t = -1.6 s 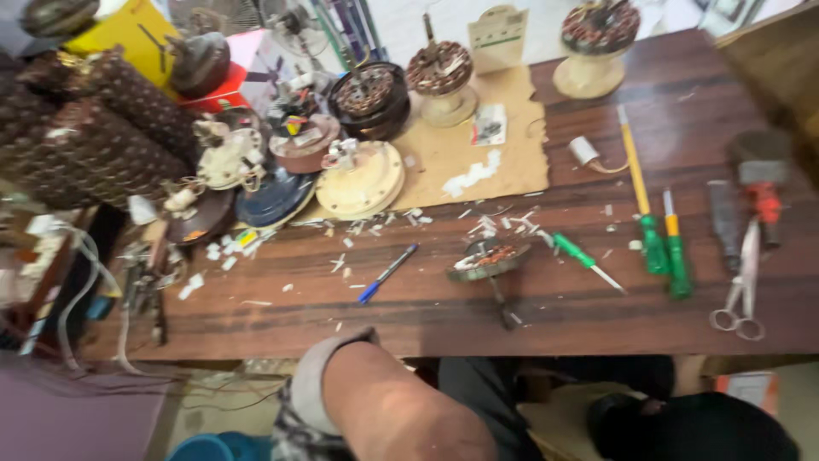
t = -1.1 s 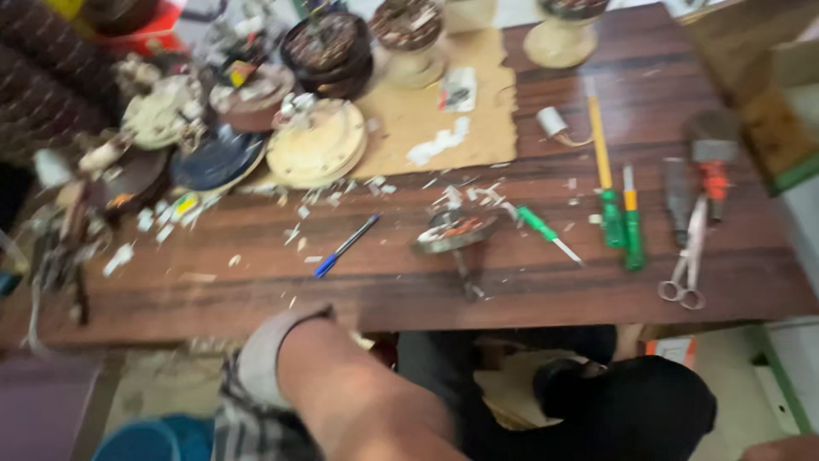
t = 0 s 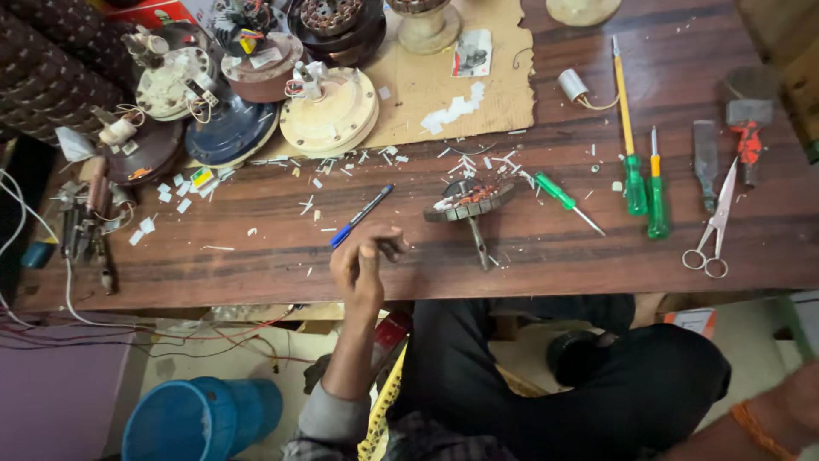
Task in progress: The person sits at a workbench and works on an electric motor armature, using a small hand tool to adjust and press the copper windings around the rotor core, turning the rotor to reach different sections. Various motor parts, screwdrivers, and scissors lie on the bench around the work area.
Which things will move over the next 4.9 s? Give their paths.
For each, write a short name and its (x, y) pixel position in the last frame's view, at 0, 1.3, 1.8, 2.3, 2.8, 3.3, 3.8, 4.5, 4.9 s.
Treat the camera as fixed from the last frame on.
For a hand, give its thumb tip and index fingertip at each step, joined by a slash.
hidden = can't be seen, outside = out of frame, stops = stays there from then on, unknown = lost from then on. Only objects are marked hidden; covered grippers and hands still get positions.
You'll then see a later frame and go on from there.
small dark hand tool: hidden (716, 314) (749, 327) (787, 342) outside (750, 356) (673, 352) (513, 244) (539, 249)
left hand: (373, 244)/(395, 233) (436, 266)/(422, 197) unknown
right hand: (744, 311)/(742, 307) (694, 295)/(689, 289) outside outside outside outside (643, 324)/(643, 330) (489, 238)/(507, 220) (510, 236)/(517, 235)

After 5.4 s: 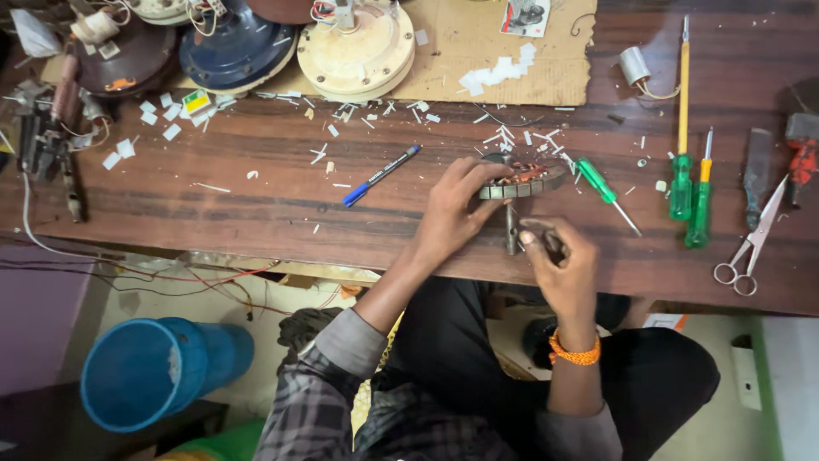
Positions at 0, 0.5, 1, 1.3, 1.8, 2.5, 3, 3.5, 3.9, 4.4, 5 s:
small dark hand tool: (553, 245) (574, 210) (574, 206) (583, 206) (575, 159) (582, 176) (573, 161) (553, 141) (548, 208) (563, 248) (568, 188)
left hand: (499, 200)/(505, 167) (501, 200)/(504, 155) (499, 201)/(506, 168) (498, 201)/(504, 169) (499, 201)/(508, 169) (497, 200)/(506, 171) (498, 200)/(507, 170) (528, 167)/(513, 125) (500, 175)/(511, 168) (518, 212)/(520, 164) (504, 205)/(509, 170)
right hand: (526, 234)/(528, 223) (545, 197)/(544, 186) (544, 193)/(543, 182) (550, 193)/(550, 182) (538, 158)/(549, 147) (550, 174)/(560, 164) (545, 161)/(557, 149) (523, 136)/(539, 125) (513, 200)/(519, 190) (541, 236)/(545, 230) (545, 175)/(544, 163)

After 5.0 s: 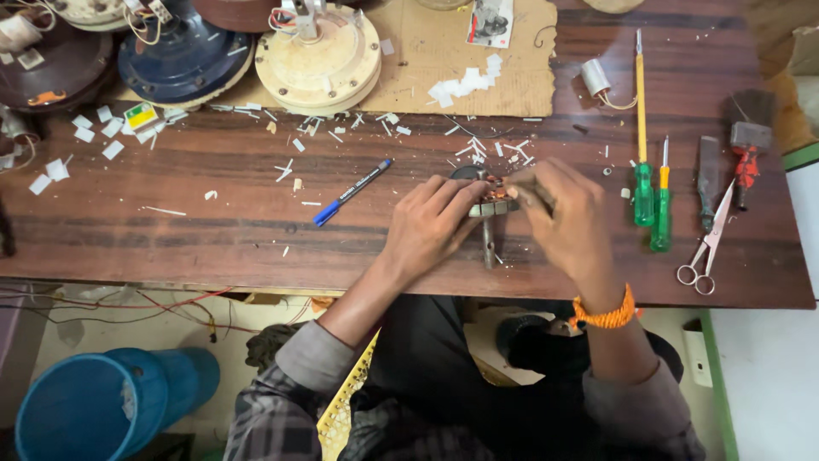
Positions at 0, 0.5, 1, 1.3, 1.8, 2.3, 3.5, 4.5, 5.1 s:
small dark hand tool: (540, 201) (523, 154) (526, 167) (526, 159) (520, 244) (580, 251) (528, 156) (578, 248) (545, 208)
left hand: (477, 219)/(482, 185) (487, 221)/(480, 182) (485, 182)/(491, 178) (495, 178)/(498, 166) (481, 187)/(493, 178) (492, 219)/(498, 180) (496, 175)/(499, 158) (487, 220)/(493, 183) (477, 212)/(476, 184)
right hand: (517, 188)/(516, 177) (497, 154)/(504, 144) (497, 165)/(504, 155) (494, 156)/(504, 148) (492, 232)/(497, 227) (548, 238)/(550, 232) (496, 156)/(505, 146) (544, 235)/(548, 225) (516, 199)/(508, 188)

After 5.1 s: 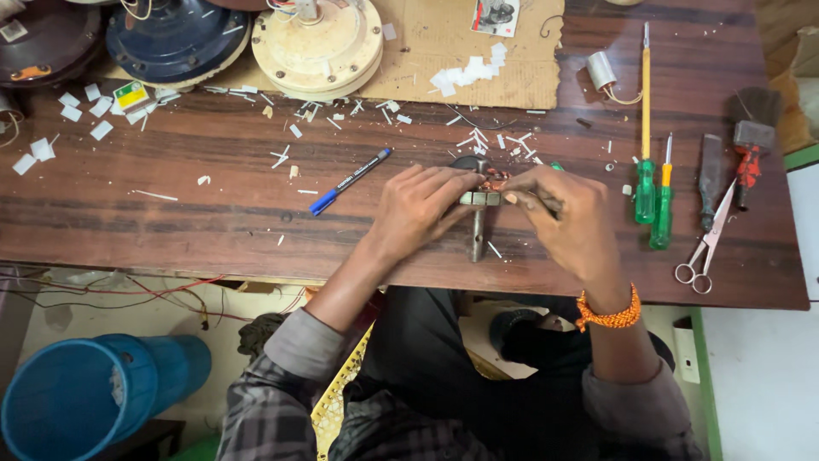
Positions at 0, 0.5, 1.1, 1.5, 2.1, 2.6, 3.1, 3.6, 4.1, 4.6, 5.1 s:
small dark hand tool: (546, 204) (549, 199) (540, 158) (517, 149) (514, 222) (536, 242) (563, 231) (553, 245) (566, 237) (551, 188) (528, 143)
left hand: (477, 206)/(477, 177) (478, 206)/(478, 179) (478, 207)/(479, 180) (494, 175)/(481, 148) (474, 177)/(488, 168) (480, 200)/(479, 164) (477, 209)/(483, 172) (488, 213)/(484, 176) (481, 211)/(485, 177) (479, 212)/(479, 180) (485, 215)/(482, 182)
right hand: (517, 194)/(510, 182) (518, 191)/(512, 184) (512, 158)/(515, 149) (492, 149)/(506, 140) (486, 217)/(491, 209) (507, 230)/(509, 228) (531, 225)/(531, 216) (519, 239)/(517, 231) (537, 228)/(535, 216) (519, 176)/(522, 168) (499, 145)/(510, 136)

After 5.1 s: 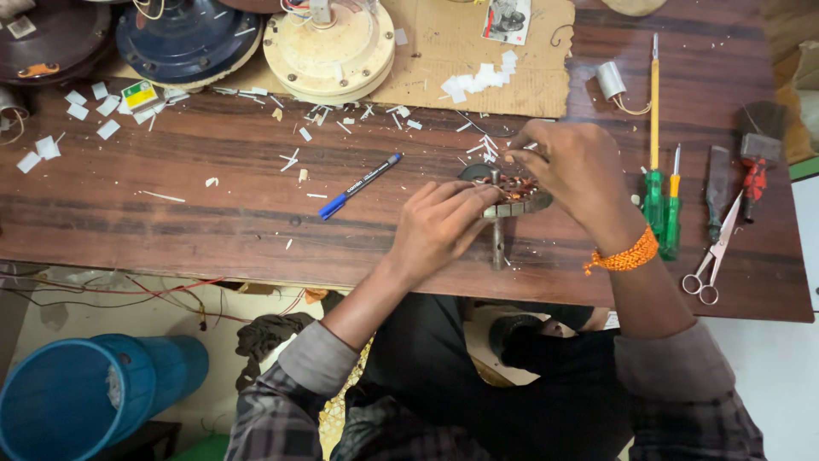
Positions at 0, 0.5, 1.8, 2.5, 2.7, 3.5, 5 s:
small dark hand tool: (539, 152) (545, 162) (546, 229) (555, 221) (550, 208) (534, 169) (573, 239)
left hand: (495, 224)/(494, 190) (500, 181)/(509, 166) (503, 227)/(496, 182) (480, 216)/(489, 185) (484, 217)/(493, 186) (498, 201)/(488, 139) (496, 218)/(501, 183)
right hand: (509, 153)/(521, 144) (510, 162)/(521, 154) (523, 212)/(528, 216) (526, 209)/(524, 196) (520, 194)/(521, 182) (506, 163)/(521, 153) (539, 226)/(543, 217)

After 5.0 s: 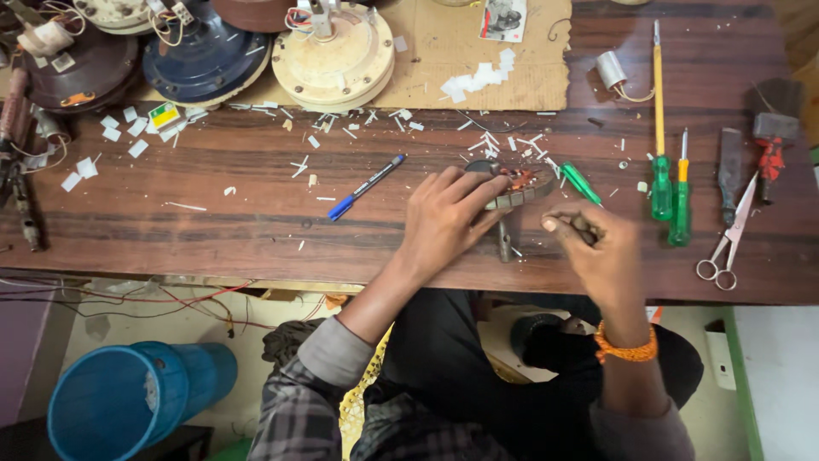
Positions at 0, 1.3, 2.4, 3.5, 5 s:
copper-wound motor armature with shaft: (509, 192) (489, 195) (506, 194) stops
small dark hand tool: (582, 230) (535, 208) (586, 235) (578, 206) (525, 243)
left hand: (501, 212)/(504, 177) (487, 186)/(499, 175) (494, 213)/(499, 183) (502, 217)/(495, 187) (487, 187)/(498, 177)
right hand: (547, 219)/(551, 210) (501, 209)/(505, 202) (549, 227)/(549, 217) (547, 199)/(550, 194) (495, 240)/(505, 232)

